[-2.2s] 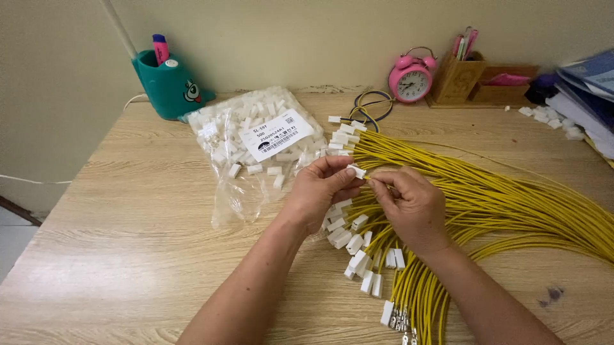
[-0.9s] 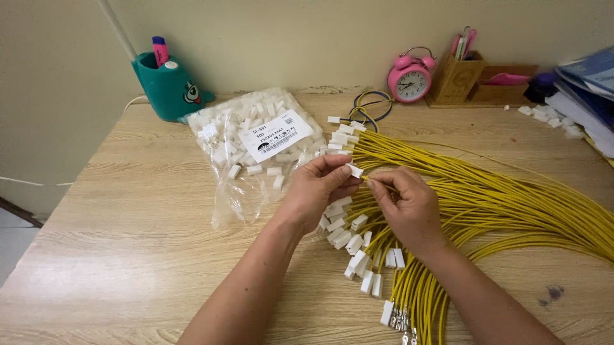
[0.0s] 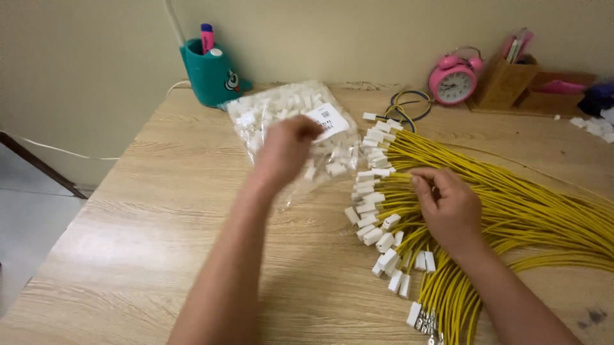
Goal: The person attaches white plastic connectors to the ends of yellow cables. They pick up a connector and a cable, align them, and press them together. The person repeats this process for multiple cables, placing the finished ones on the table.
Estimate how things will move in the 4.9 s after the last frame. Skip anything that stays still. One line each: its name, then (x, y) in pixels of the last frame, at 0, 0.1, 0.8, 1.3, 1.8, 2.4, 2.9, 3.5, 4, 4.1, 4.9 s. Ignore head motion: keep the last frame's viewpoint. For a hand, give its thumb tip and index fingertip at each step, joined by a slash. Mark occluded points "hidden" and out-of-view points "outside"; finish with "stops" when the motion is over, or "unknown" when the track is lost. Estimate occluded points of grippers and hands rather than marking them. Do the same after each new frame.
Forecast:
clear bag of white connectors: (293, 120) (293, 120) (293, 129) (294, 123) (292, 123) (291, 131) (289, 135) (287, 132) (286, 117) (287, 117) (293, 130)
handful of white connectors: hidden hidden hidden hidden hidden (290, 169) (298, 215) (290, 224) (280, 229) stops
left hand: (313, 142)/(324, 134) (282, 161)/(293, 164) (288, 162)/(293, 158) (312, 152)/(311, 148) (319, 161)/(320, 148) (301, 189)/(302, 177) (302, 222)/(297, 210) (298, 202)/(281, 162) (293, 150)/(282, 134) (293, 146)/(283, 130) (327, 217)/(332, 193)
right hand: (419, 175)/(415, 172) (421, 175)/(420, 171) (419, 181)/(417, 172) (415, 184)/(411, 173) (358, 157)/(342, 137) (359, 170)/(337, 146) (355, 169)/(336, 150) (346, 158)/(335, 151) (339, 143)/(333, 139) (339, 143)/(334, 138) (496, 335)/(476, 314)

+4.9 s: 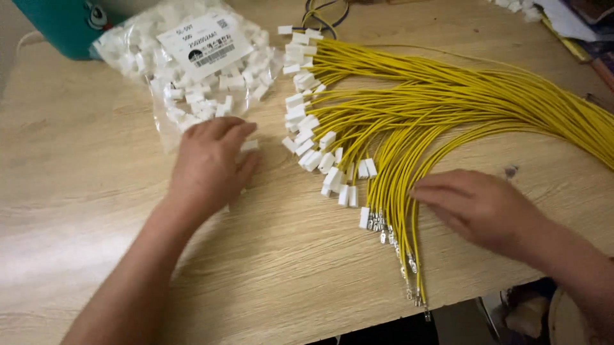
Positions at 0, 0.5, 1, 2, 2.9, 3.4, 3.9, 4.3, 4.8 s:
bundle of yellow cables with white connectors: (432, 94) (433, 94) (432, 89) (434, 83) (443, 85) (441, 83) (425, 79) stops
bunch of yellow cables with metal terminals: (390, 190) (390, 190) (390, 190) (386, 189) (393, 162) (391, 89) (340, 105) (340, 106) (334, 85)
left hand: (257, 151)/(255, 124) (384, 210)/(378, 155) (328, 158)/(354, 142) (343, 155)/(351, 143) (341, 164)/(349, 148) (346, 158)/(354, 152) (320, 124)/(322, 122) (321, 129)/(323, 120) (323, 125)/(324, 116)
right hand: (430, 209)/(412, 197) (399, 161)/(379, 151) (390, 167)/(380, 160) (396, 175)/(370, 164) (402, 156)/(384, 153) (365, 89)/(365, 103) (326, 121)/(336, 125) (325, 115)/(331, 121) (320, 97)/(332, 112)

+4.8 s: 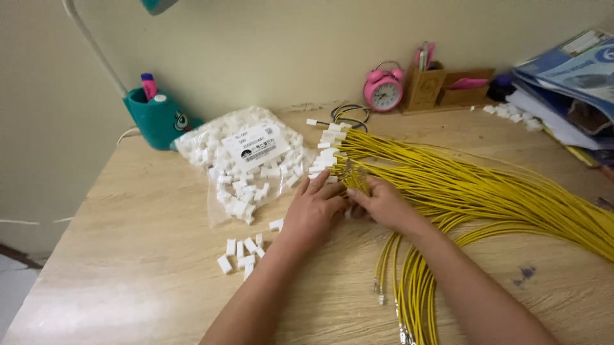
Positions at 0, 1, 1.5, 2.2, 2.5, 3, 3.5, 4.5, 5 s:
bundle of yellow cables with white connectors: (436, 178) (441, 175) (446, 163) stops
looped blue and yellow wire: (349, 116) (349, 116) (364, 110) (340, 113) (337, 115) (336, 106) (335, 109) (335, 113) (335, 108)
left hand: (346, 213)/(347, 206) (330, 184)/(335, 190) (344, 119)/(366, 121) (323, 128)/(327, 127) (320, 126)/(323, 125) (320, 100)/(323, 103) (310, 114)/(327, 113) (341, 100)/(342, 111) (353, 94)/(348, 109)
right hand: (343, 191)/(354, 204) (349, 187)/(355, 195) (352, 202)/(349, 189) (349, 191)/(349, 188) (351, 192)/(348, 186) (350, 191)/(348, 187) (349, 192)/(346, 188) (355, 198)/(349, 186) (357, 199)/(350, 185)

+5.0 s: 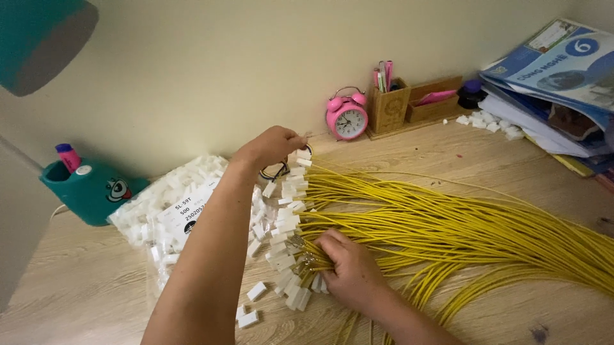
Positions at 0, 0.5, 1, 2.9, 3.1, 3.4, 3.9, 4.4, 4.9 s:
bunch of yellow cables with metal terminals: (316, 255) (315, 256) (317, 256) (349, 232) (345, 237) (344, 240) (338, 241) (345, 238) (352, 246)
looped blue and yellow wire: (282, 165) (289, 165) (242, 142) (248, 163) stops
left hand: (305, 138)/(304, 153) (319, 152)/(311, 155) (289, 168)/(284, 171) outside unknown
right hand: (326, 268)/(316, 252) (323, 266)/(314, 254) (329, 269)/(316, 255) (336, 235)/(340, 238) (335, 247)/(339, 248) (333, 247)/(334, 252) (328, 253)/(332, 251) (330, 241)/(336, 241) (330, 247)/(337, 246)

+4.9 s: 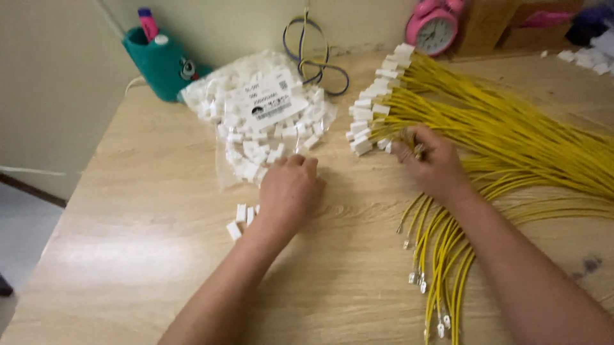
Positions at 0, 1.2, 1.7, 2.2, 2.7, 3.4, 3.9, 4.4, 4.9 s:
bunch of yellow cables with metal terminals: (414, 148) (411, 145) (424, 143) (431, 142) (432, 142) (429, 142) (422, 144) (418, 148) (411, 154)
left hand: (318, 180)/(312, 169) (369, 137)/(373, 141) (357, 134)/(364, 116) (358, 135)/(360, 116) (362, 139)/(363, 115) (361, 138)/(364, 125) (367, 143)/(370, 130) (363, 138)/(362, 130) (366, 136)/(366, 132)
right hand: (391, 145)/(398, 146) (387, 146)/(390, 139) (398, 134)/(394, 142) (403, 134)/(399, 149) (402, 135)/(398, 147) (402, 133)/(398, 141) (397, 134)/(394, 140) (393, 135)/(391, 136) (388, 144)/(390, 142)

